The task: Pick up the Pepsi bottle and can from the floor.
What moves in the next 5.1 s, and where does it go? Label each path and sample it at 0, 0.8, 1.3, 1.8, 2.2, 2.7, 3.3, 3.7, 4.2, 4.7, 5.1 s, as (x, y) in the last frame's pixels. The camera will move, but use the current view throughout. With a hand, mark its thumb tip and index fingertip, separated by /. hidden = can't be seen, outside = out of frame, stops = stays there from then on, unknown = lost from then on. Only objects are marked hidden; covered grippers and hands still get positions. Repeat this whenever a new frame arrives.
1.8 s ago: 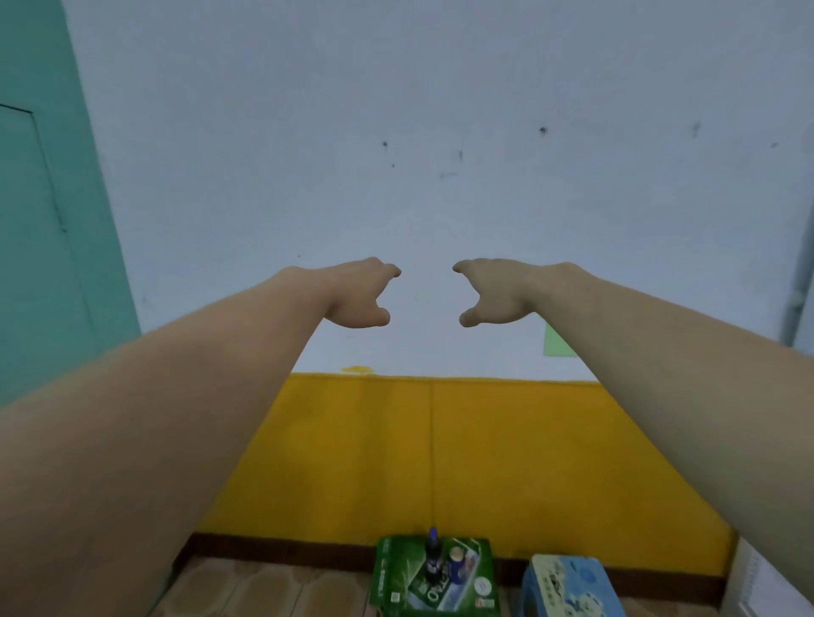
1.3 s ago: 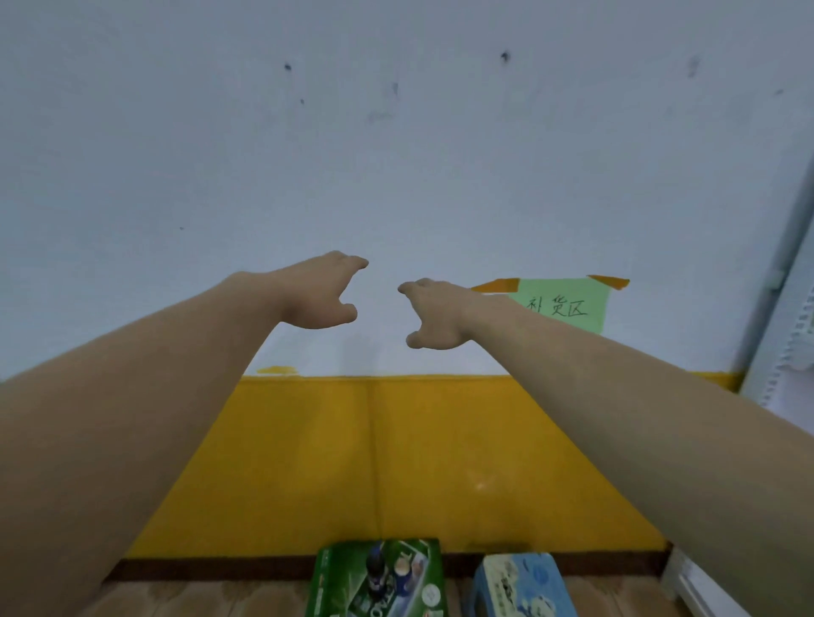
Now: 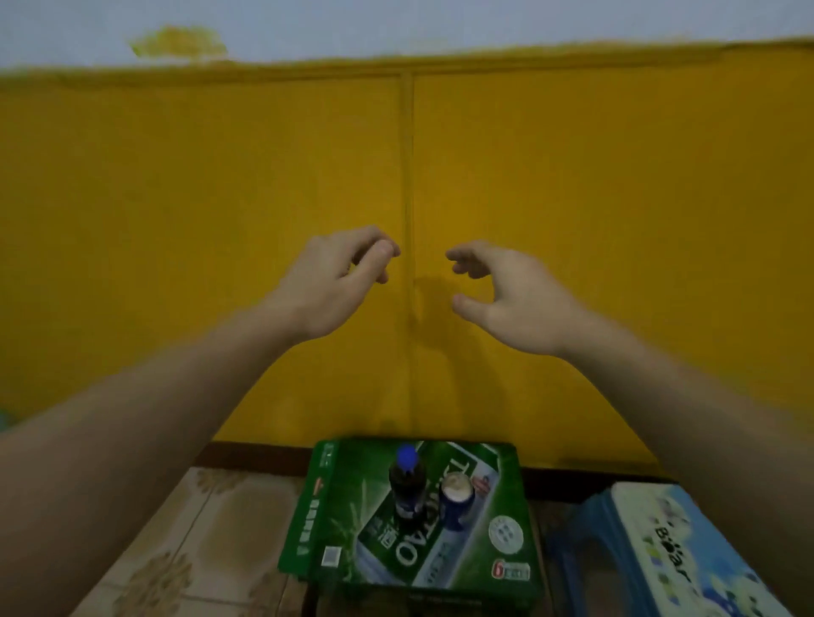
Pepsi bottle with blue cap: (408, 490) (406, 488) (394, 453) (386, 470) (379, 454) (369, 193) hidden hidden hidden hidden hidden
blue Pepsi can: (457, 501) (457, 501) (457, 501) (459, 500) (477, 465) (489, 198) hidden hidden hidden hidden hidden
left hand: (389, 240)/(398, 253) (402, 509)/(392, 458) (415, 479)/(399, 452) (406, 453)/(397, 450) (406, 440)/(394, 442) (398, 107)/(383, 149) unknown
right hand: (449, 297)/(449, 251) (387, 462)/(404, 455) (436, 434)/(441, 417) (445, 514)/(462, 476) (474, 432)/(461, 444) (476, 123)/(454, 181) unknown

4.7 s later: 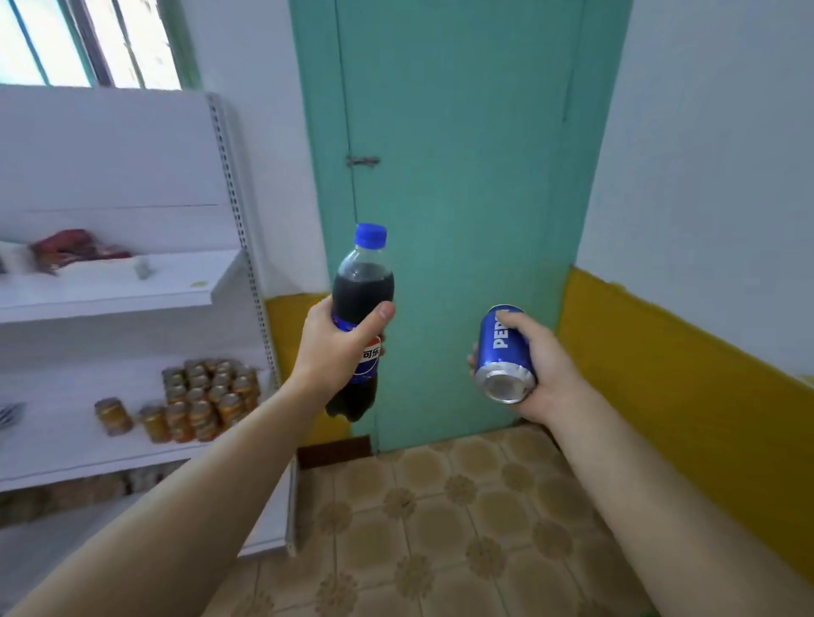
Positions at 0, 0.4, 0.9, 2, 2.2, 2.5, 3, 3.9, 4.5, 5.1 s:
Pepsi bottle with blue cap: (360, 326) (298, 292) (51, 322) hidden hidden hidden hidden hidden hidden hidden
blue Pepsi can: (505, 354) (422, 317) (195, 312) outside outside hidden hidden hidden hidden hidden
left hand: (387, 306)/(374, 310) (317, 267)/(311, 278) (81, 291)/(62, 311) unknown
right hand: (484, 319)/(482, 329) (404, 290)/(406, 300) (166, 280)/(167, 294) outside outside unknown

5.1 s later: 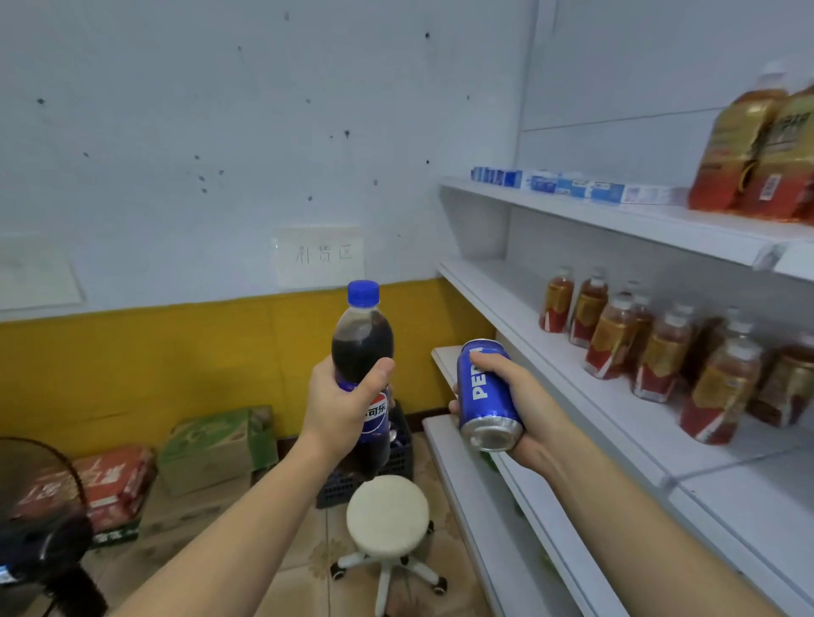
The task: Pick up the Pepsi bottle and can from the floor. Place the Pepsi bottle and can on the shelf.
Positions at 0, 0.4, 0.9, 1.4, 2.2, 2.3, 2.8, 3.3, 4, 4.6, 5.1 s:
Pepsi bottle with blue cap: (364, 382) (363, 330) (378, 314) (395, 317) (468, 348) (475, 357) (504, 399) (519, 417) (567, 441) (572, 435) (575, 432)
blue Pepsi can: (487, 394) (490, 341) (457, 297) (470, 322) (521, 393) (523, 398) (528, 437) (559, 473) (608, 505) (625, 496) (631, 488)
left hand: (389, 364)/(380, 370) (380, 311)/(375, 322) (395, 279)/(393, 301) (415, 301)/(408, 312) (482, 339)/(479, 348) (489, 347)/(486, 355) (509, 395)/(508, 396) (521, 428)/(523, 416) (553, 443)/(579, 440) (559, 452)/(558, 451) (515, 449)/(533, 446)
right hand: (466, 360)/(464, 367) (468, 312)/(480, 317) (438, 299)/(446, 268) (460, 323)/(461, 301) (496, 378)/(516, 363) (498, 385)/(516, 368) (506, 429)/(515, 409) (532, 457)/(547, 441) (566, 480)/(585, 462) (567, 483)/(581, 481) (544, 475)/(559, 479)

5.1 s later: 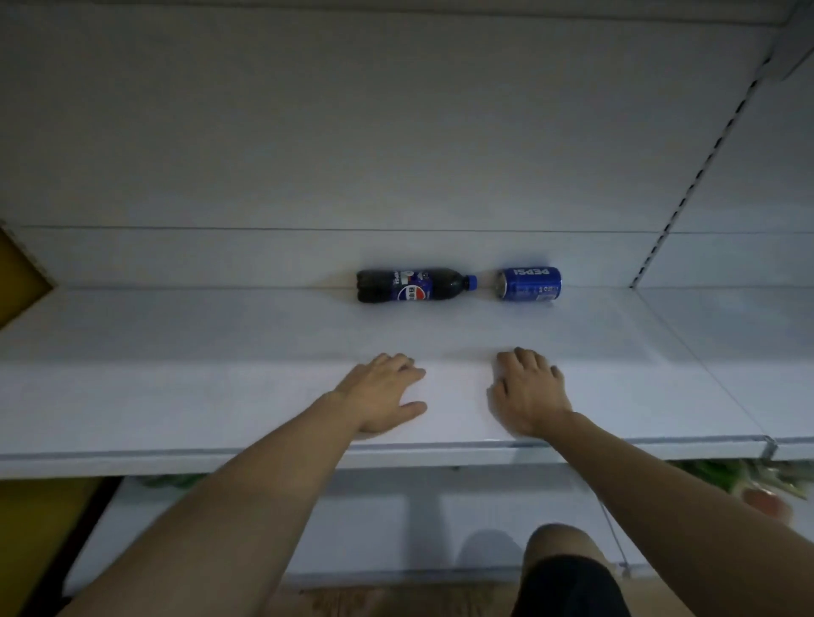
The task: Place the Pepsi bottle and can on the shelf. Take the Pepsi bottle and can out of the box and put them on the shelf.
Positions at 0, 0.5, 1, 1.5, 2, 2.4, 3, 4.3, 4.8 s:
blue Pepsi can: hidden hidden outside outside outside outside outside (292, 355) (305, 344)
Pepsi bottle with blue cap: hidden hidden outside outside outside outside outside (364, 328) (315, 258)
left hand: (419, 400)/(419, 364) (175, 412)/(174, 381) outside outside outside outside outside (289, 339)/(273, 336) (311, 324)/(300, 314)
right hand: (496, 380)/(500, 361) (264, 433)/(260, 385) outside outside outside outside outside (345, 259)/(351, 269) (282, 206)/(298, 217)

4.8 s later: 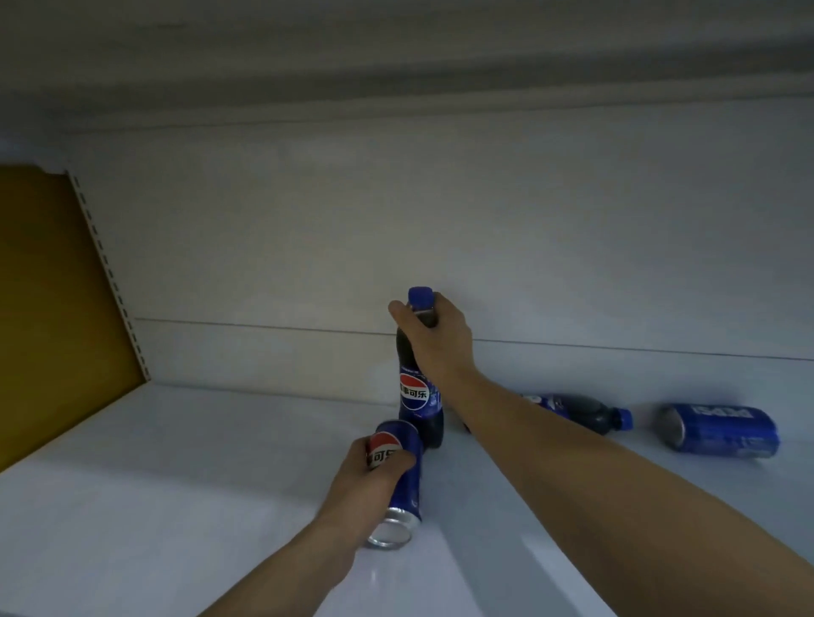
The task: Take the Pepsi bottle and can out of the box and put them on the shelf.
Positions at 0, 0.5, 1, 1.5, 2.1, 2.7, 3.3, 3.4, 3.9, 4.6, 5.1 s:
blue Pepsi can: (393, 483) (493, 478) (738, 478) (729, 468) hidden hidden hidden hidden hidden hidden hidden
Pepsi bottle with blue cap: outside outside outside outside outside outside outside outside outside outside (291, 495)
left hand: (412, 461)/(396, 443) (510, 451)/(485, 428) (703, 462)/(692, 467) (621, 506)/(618, 466) outside unknown
right hand: (394, 305)/(409, 318) (532, 430)/(533, 411) (748, 471)/(767, 435) (723, 475)/(740, 420) outside outside outside outside unknown

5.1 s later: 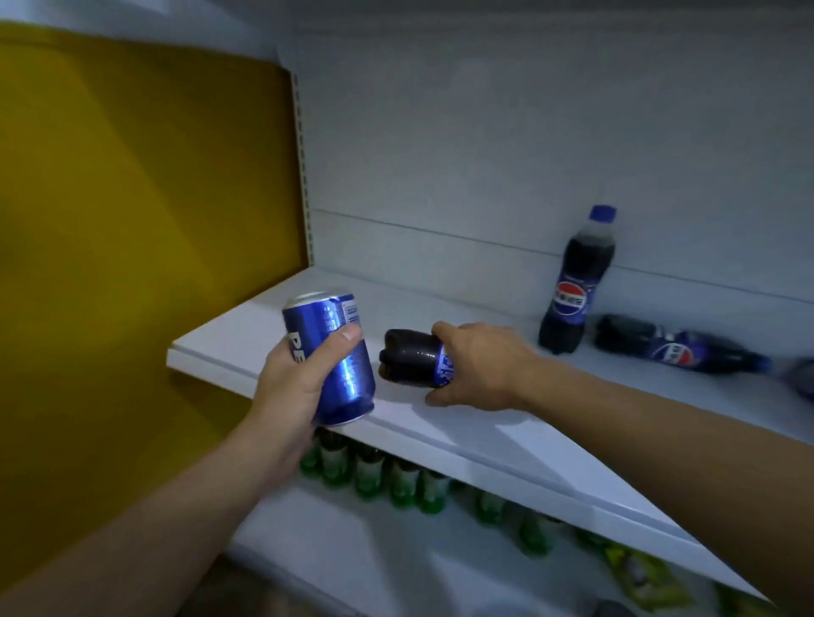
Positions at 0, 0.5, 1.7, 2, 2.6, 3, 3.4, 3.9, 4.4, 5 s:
blue Pepsi can: (329, 357) (509, 349) outside outside hidden hidden hidden hidden hidden hidden
Pepsi bottle with blue cap: (452, 363) (567, 380) (523, 348) (523, 348) (523, 348) hidden hidden hidden hidden hidden
left hand: (358, 338)/(347, 333) (533, 354)/(496, 328) (722, 429)/(721, 402) (604, 373)/(613, 344) (113, 523)/(118, 482) outside outside outside outside outside
right hand: (427, 399)/(439, 351) (535, 390)/(546, 341) (808, 394)/outside (700, 390)/(702, 334) (198, 562)/(196, 485) outside outside outside outside outside

